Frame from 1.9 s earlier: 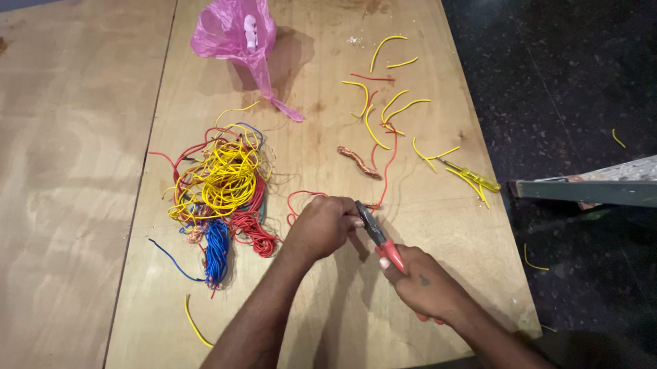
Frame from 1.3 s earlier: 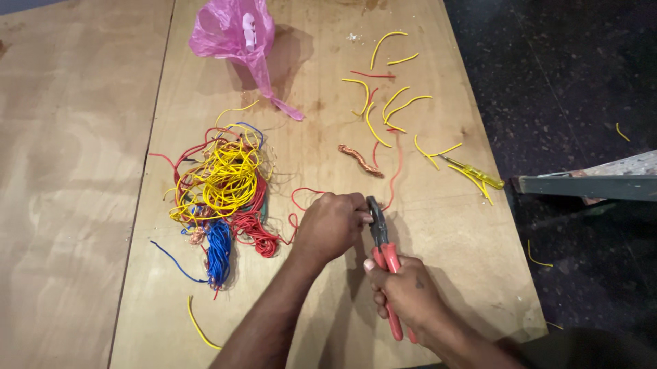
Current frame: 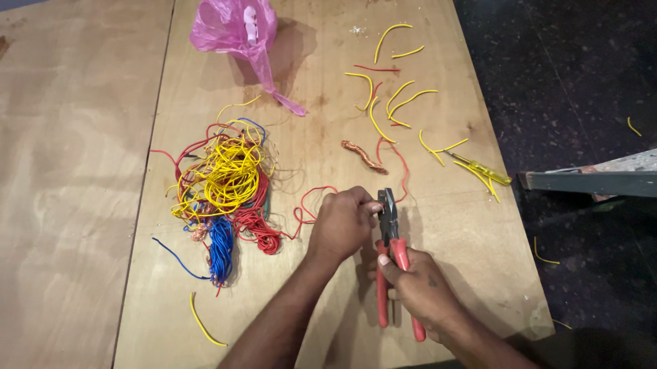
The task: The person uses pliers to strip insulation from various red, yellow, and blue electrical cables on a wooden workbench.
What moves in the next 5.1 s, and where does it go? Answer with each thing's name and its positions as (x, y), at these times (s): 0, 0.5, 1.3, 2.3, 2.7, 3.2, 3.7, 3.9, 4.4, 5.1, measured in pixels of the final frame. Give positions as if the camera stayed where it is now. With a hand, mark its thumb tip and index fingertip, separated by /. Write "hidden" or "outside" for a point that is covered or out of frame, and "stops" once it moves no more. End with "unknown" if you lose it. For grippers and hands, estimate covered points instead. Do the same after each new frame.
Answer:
red-handled pliers: (392, 246) (398, 247) (404, 230) (416, 238) (436, 224) (533, 189) (491, 212) (470, 220) (390, 240) (380, 237)
long red wire: (361, 206) (363, 208) (348, 155) (399, 201) (383, 245) (355, 187) (346, 183) (316, 200) (330, 219) (325, 232)
left hand: (374, 206)/(370, 209) (381, 207)/(374, 208) (350, 162)/(358, 160) (403, 179)/(425, 181) (406, 224)/(386, 171) (347, 194)/(341, 204) (347, 179)/(345, 190) (314, 154)/(323, 160) (358, 175)/(356, 177) (361, 184)/(359, 187)
right hand: (383, 258)/(377, 253) (384, 258)/(380, 253) (393, 247)/(386, 243) (379, 264)/(380, 232) (411, 240)/(409, 235) (537, 158)/(527, 174) (479, 194)/(468, 197) (456, 218)/(450, 217) (384, 267)/(371, 254) (377, 261)/(365, 258)

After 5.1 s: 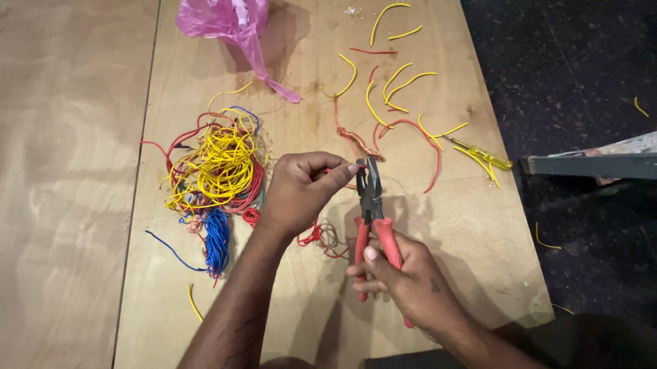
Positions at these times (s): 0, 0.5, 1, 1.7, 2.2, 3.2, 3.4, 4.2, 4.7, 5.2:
red-handled pliers: (374, 224) (377, 226) (406, 222) (394, 227) (413, 207) (433, 208) (422, 218) (393, 209) stops
long red wire: (316, 220) (320, 224) (323, 213) (356, 227) (303, 198) (391, 191) (386, 191) (364, 192) stops
left hand: (352, 170)/(350, 174) (363, 183)/(358, 185) (348, 161)/(352, 161) (362, 146)/(376, 158) (129, 104)/(149, 108) (394, 186)/(383, 205) (394, 193)/(394, 214) (354, 168)/(363, 167) (365, 182)/(368, 185) (358, 177)/(361, 181)
right hand: (370, 249)/(359, 246) (368, 243)/(357, 238) (392, 229)/(378, 243) (364, 243)/(366, 235) (382, 224)/(396, 232) (406, 206)/(406, 211) (403, 206)/(389, 217) (388, 245)/(383, 242) (385, 224)/(377, 211) (384, 230)/(379, 224)

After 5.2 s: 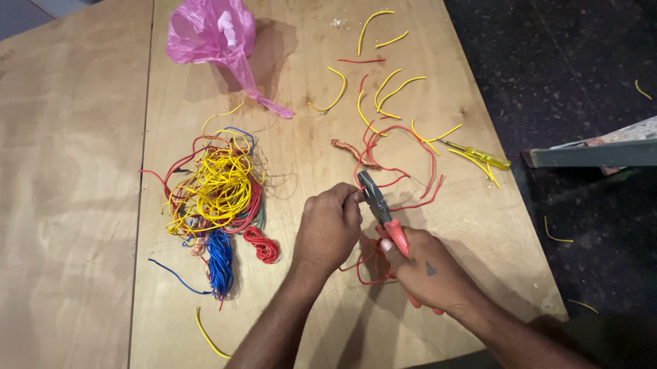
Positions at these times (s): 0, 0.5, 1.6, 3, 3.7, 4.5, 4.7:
red-handled pliers: (390, 227) (391, 230) (390, 236) (406, 209) (496, 163) (454, 188) (514, 168)
long red wire: (360, 210) (362, 217) (357, 235) (358, 210) (380, 225) (356, 184) (349, 175)
left hand: (354, 195)/(357, 198) (355, 198)/(360, 199) (355, 203)/(360, 203) (324, 158)/(337, 155) (360, 224)/(371, 222) (338, 173)/(347, 171) (200, 171)/(230, 174)
right hand: (385, 246)/(380, 239) (384, 251)/(382, 246) (375, 245)/(373, 251) (369, 245)/(371, 226) (482, 148)/(474, 161) (441, 171)/(433, 179) (503, 145)/(502, 156)

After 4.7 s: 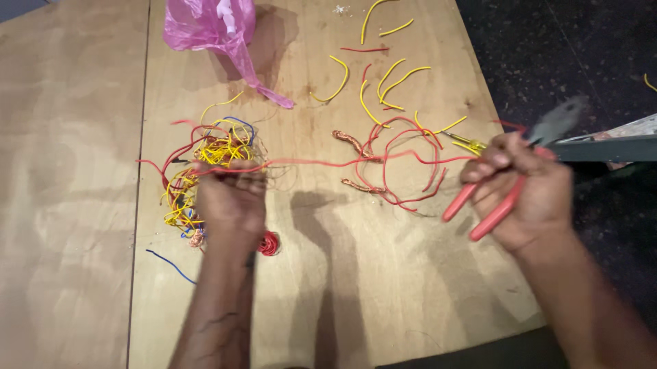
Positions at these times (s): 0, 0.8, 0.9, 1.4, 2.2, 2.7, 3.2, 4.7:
red-handled pliers: (519, 159) (562, 145) (533, 139) (422, 189) (458, 169) (455, 173) (505, 156) (485, 167)
long red wire: (349, 163) (342, 154) (347, 157) (395, 182) (402, 195) (399, 196) (419, 183) (446, 211)
left hand: (197, 157)/(229, 161) (120, 166)/(128, 152) (188, 128)/(200, 130) (375, 169)/(370, 143) (394, 192)/(404, 179) (394, 191)/(405, 180) (399, 213)/(407, 213) (359, 192)/(347, 177)
right hand: (509, 135)/(507, 146) (552, 127)/(555, 135) (515, 129)/(517, 134) (393, 201)/(389, 194) (420, 172)/(427, 153) (411, 178)/(421, 147) (455, 151)/(468, 146) (452, 161)/(454, 162)

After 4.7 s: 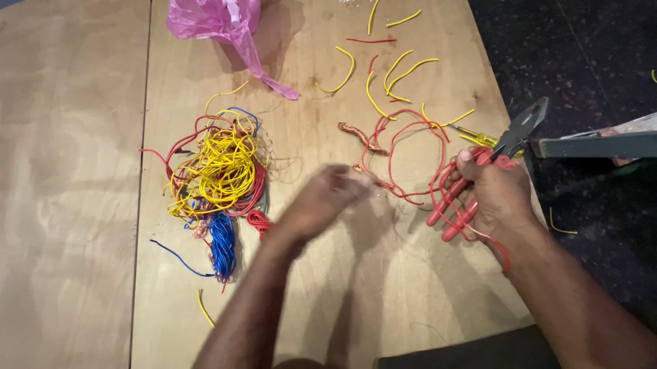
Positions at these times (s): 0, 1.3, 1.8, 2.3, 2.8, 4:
red-handled pliers: (493, 161) (464, 170) (430, 188) (391, 215) stops
long red wire: (452, 205) (313, 150) (325, 209) (337, 204) (352, 219) (345, 215)
left hand: (366, 185)/(352, 169) (144, 118)/(187, 129) (325, 141)/(347, 144) (341, 165)/(352, 174) (360, 182)/(353, 195) (333, 162)/(324, 129)
right hand: (459, 155)/(461, 156) (439, 176)/(442, 172) (423, 219)/(411, 196) (403, 252)/(375, 223) (390, 243)/(391, 242) (386, 235)/(379, 233)

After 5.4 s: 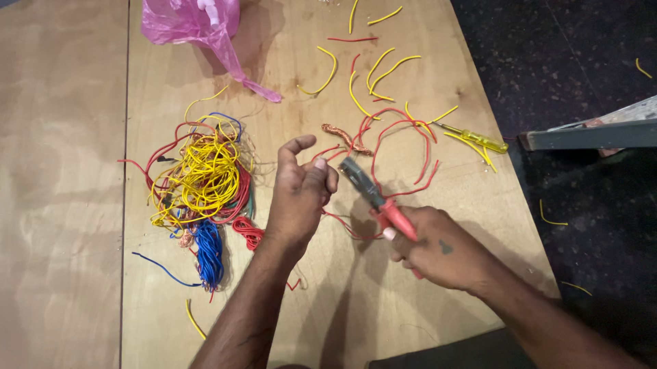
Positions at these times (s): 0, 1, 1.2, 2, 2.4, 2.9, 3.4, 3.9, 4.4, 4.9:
long red wire: (331, 214) (349, 223) (349, 225) (351, 213) (351, 226) (355, 209) (347, 224) (341, 225) (357, 220) (366, 198)
left hand: (321, 163)/(312, 141) (348, 182)/(357, 189) (346, 181)/(354, 192) (374, 209)/(347, 198) (376, 196)/(341, 201) (365, 193)/(339, 206) (354, 181)/(350, 187) (346, 182)/(358, 189) (378, 193)/(337, 209) (372, 203)/(346, 216)
right hand: (381, 231)/(383, 234) (390, 224)/(383, 202) (397, 231)/(387, 200) (386, 219)/(389, 209) (393, 221)/(394, 222) (372, 228)/(370, 236) (405, 234)/(389, 216) (384, 224)/(383, 230) (396, 223)/(399, 226) (378, 229)/(382, 247)

